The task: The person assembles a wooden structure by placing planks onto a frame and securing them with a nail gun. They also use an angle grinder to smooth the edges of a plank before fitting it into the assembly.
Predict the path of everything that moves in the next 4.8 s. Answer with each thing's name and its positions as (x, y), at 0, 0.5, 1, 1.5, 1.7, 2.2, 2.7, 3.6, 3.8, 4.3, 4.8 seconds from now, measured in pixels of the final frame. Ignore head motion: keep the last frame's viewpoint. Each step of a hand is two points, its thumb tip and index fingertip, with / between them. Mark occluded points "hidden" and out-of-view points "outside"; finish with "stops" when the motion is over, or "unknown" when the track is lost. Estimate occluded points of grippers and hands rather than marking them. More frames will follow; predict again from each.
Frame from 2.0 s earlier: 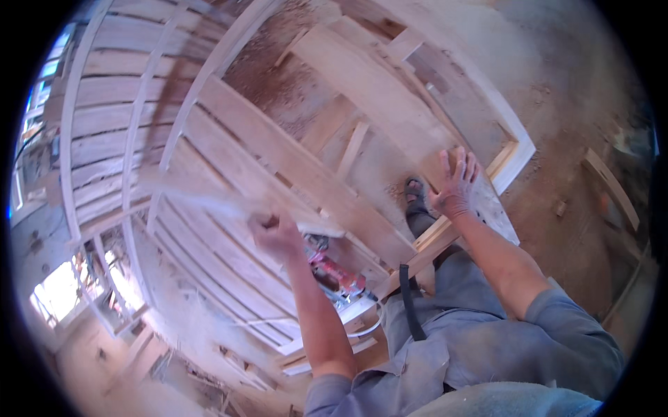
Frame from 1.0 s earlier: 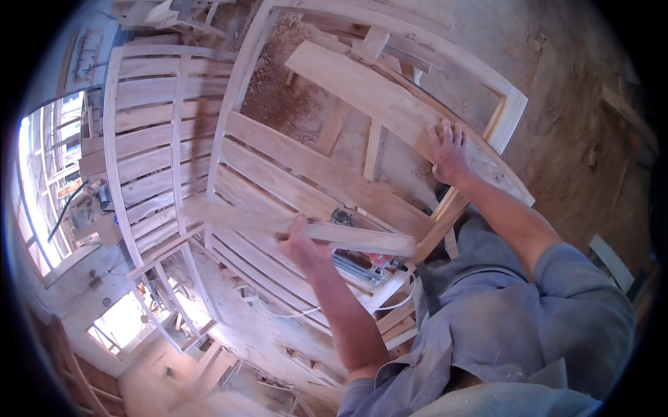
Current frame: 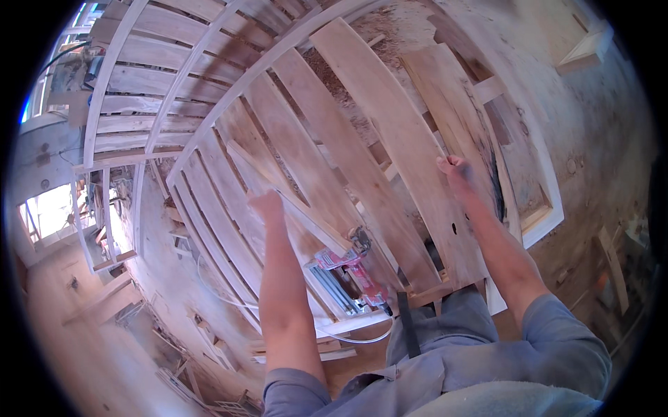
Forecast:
wide plank with a knot hole: (402, 136) (399, 127) (393, 126) (393, 126) (393, 126) (393, 126) (393, 126) (395, 119) (393, 124) (409, 142) (425, 173)
wide plank with dark streaks: (459, 125) (459, 125) (467, 135) (480, 105) (468, 108) (466, 113) (461, 108) (494, 149) stops
left hand: (265, 188)/(253, 188) (329, 151)/(311, 142) (325, 155)/(308, 146) (324, 156)/(308, 145) (326, 157)/(310, 146) (326, 158)/(310, 148) (326, 158)/(310, 147) (329, 156)/(312, 145) (330, 155)/(313, 146) (328, 156)/(312, 145) (327, 150)/(311, 140)
right hand: (438, 160)/(440, 171) (440, 160)/(441, 169) (492, 174)/(502, 165) (531, 155)/(529, 165) (519, 169)/(519, 173) (515, 172)/(514, 186) (508, 154)/(511, 171) (449, 208)/(457, 203) (457, 201)/(461, 214) (460, 197)/(464, 209) (457, 195)/(464, 207)

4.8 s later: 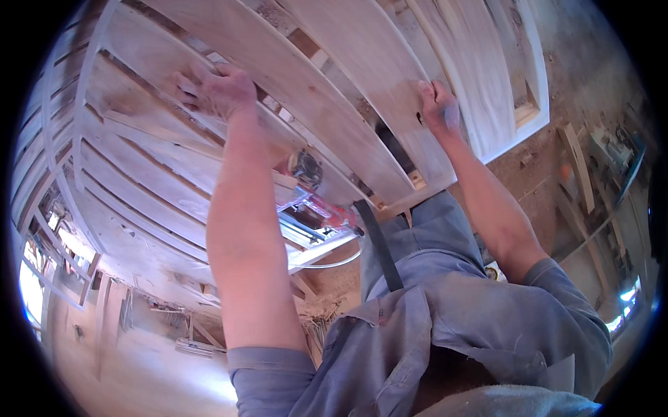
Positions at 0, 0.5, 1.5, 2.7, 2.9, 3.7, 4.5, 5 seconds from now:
narrow wooden strip: (183, 146) (183, 146) (237, 68) (299, 45) stops
wide plank with a knot hole: (371, 57) (359, 51) (359, 51) (358, 11) (377, 28) (455, 68) stops
wide plank with dark streaks: (468, 52) (468, 52) (468, 52) (468, 52) (468, 52) (468, 52) outside outside
left hand: (220, 65)/(193, 61) (193, 77)/(169, 78) (232, 44)/(217, 46) (385, 27)/(387, 6) (378, 54)/(379, 26) (352, 241)/(339, 229) (417, 279)/(403, 274) (418, 282)/(405, 276)
right hand: (421, 83)/(429, 96) (455, 178)/(460, 162) (443, 191)/(441, 183) (448, 191)/(447, 183) (450, 196)/(449, 186) (487, 164)/(483, 159) (491, 80)/(484, 88) (482, 83)/(477, 94)

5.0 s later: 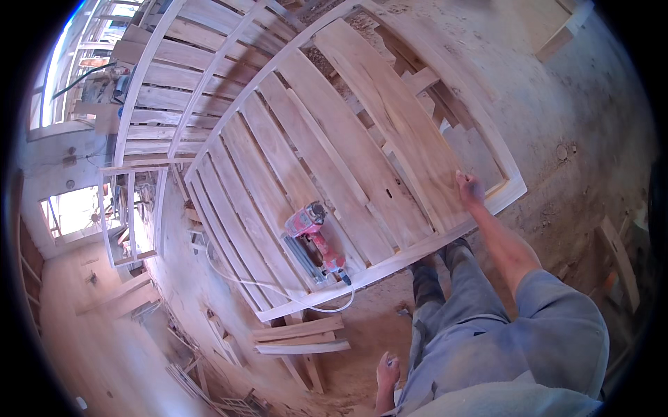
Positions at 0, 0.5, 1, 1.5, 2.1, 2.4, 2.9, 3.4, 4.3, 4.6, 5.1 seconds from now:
wide plank with dark streaks: (397, 120) (398, 116) (393, 115) (397, 119) (397, 115) (393, 115) (391, 115) (390, 116) (391, 114) (402, 121) (421, 151)
left hand: (396, 358)/(387, 352) (398, 347)/(388, 341) (397, 347)/(388, 340) (392, 339)/(383, 331) (400, 347)/(391, 341) (401, 341)/(392, 335) (402, 341)/(393, 334) (401, 336)/(394, 330) (397, 332)/(388, 327) (398, 328)/(388, 320) (402, 335)/(394, 328)

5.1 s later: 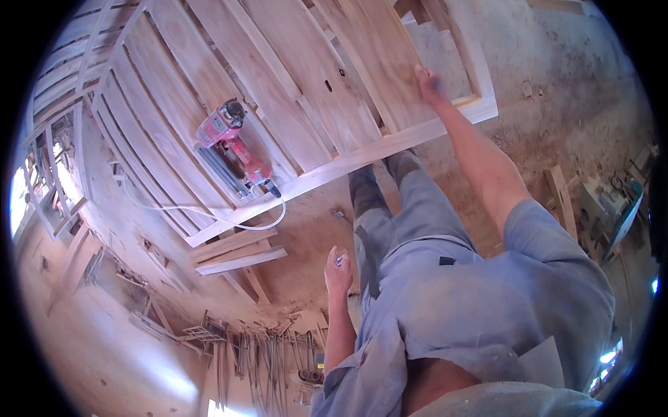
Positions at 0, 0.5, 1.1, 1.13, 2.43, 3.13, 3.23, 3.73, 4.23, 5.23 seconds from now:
wide plank with dark streaks: (376, 42) (367, 29) (331, 2) stops
left hand: (346, 256)/(335, 247) (344, 251)/(332, 241) (335, 251)/(315, 228) (341, 267)/(321, 238) outside (280, 344)/(275, 337) (278, 341)/(272, 336) (272, 331)/(271, 327) (291, 309)/(285, 303) (288, 308)/(284, 306)
right hand: (415, 67)/(418, 78) (419, 70)/(422, 78) (453, 150)/(455, 148) (458, 156)/(458, 155) (427, 164)/(425, 164) (325, 225)/(326, 220) (312, 227)/(315, 224) (243, 275)/(244, 276) (266, 258)/(267, 258) (269, 237)/(269, 231)

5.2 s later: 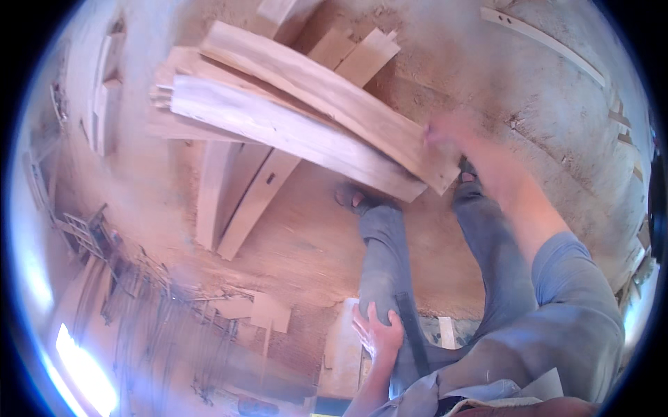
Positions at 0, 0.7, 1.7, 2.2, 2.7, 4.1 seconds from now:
pale plank with a small edge knot: (334, 96) (355, 104) (639, 208) hidden hidden hidden
left hand: (392, 314)/(372, 304) (375, 309)/(360, 298) (618, 271)/(622, 246) (648, 256)/(646, 247) unknown
right hand: (426, 146)/(426, 137) (438, 191)/(438, 180) (584, 334)/(591, 319) (621, 289)/(613, 291) (647, 236)/(640, 236) unknown

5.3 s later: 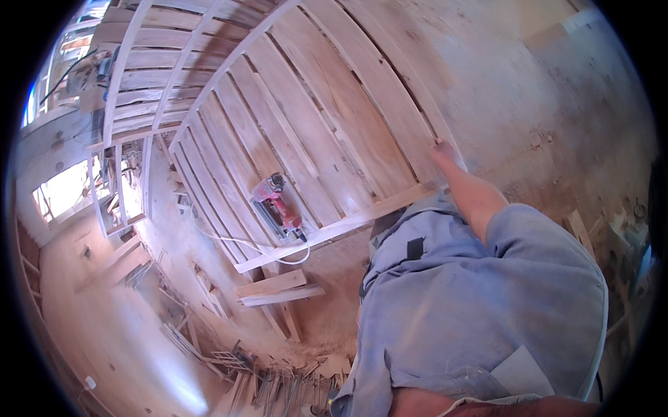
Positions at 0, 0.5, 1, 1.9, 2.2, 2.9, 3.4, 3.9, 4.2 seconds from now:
pale plank with a small edge knot: (384, 89) (397, 101) (382, 77) (365, 94) (303, 149) (265, 268) (261, 277) (261, 279) (262, 274)
left hand: (370, 303)/(365, 298) (373, 298)/(366, 292) (386, 290)/(378, 285) (412, 312)/(408, 307) (402, 324)/(401, 320) (363, 339)/(368, 338) (327, 342)/(328, 342) (302, 339)/(308, 337) (288, 320)/(294, 318)
right hand: (435, 145)/(433, 141) (463, 163)/(462, 162) (435, 151)/(437, 146) (436, 174)/(433, 171) (374, 209)/(376, 203) (283, 274)/(293, 274) (272, 282)/(279, 280) (269, 300)/(274, 300) (273, 290)/(276, 292)

